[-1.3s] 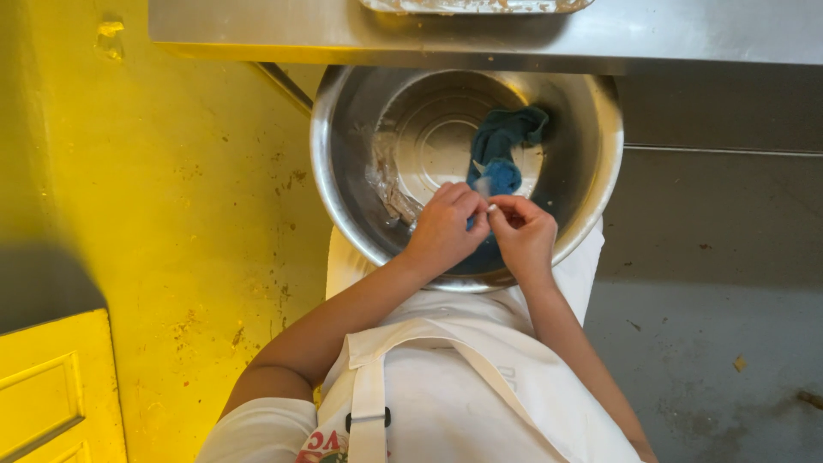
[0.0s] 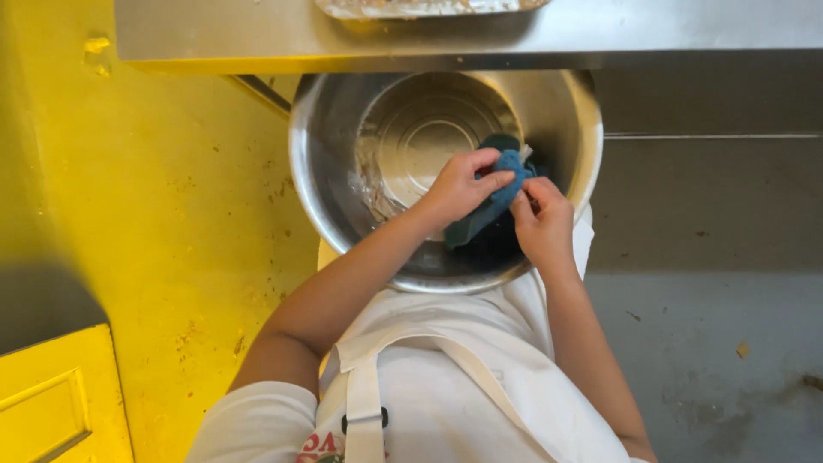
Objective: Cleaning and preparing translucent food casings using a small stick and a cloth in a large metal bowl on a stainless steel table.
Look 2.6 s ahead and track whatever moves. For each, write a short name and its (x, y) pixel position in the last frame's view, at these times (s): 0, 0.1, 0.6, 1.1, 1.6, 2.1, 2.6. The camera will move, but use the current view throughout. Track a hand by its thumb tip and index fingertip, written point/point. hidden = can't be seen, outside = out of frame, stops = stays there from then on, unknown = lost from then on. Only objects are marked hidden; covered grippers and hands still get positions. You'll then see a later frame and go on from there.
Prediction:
blue cloth: (495, 190) (503, 177) (468, 173) stops
thin wooden stick: hidden hidden (522, 151) hidden hidden hidden (272, 93)
translucent casing strip: (525, 157) (525, 151) (497, 167) (391, 185) (472, 123) (412, 165) (463, 135)
left hand: (520, 181)/(504, 177) (513, 163)/(508, 169) (485, 184)/(487, 148) (399, 176)/(388, 182) (464, 155)/(478, 149) (400, 130)/(418, 152) (272, 53)/(256, 14)
right hand: (519, 185)/(513, 189) (515, 188)/(510, 194) (503, 166)/(498, 155) (410, 186)/(406, 175) (457, 168)/(445, 141) (443, 182)/(434, 197) (457, 176)/(447, 177)

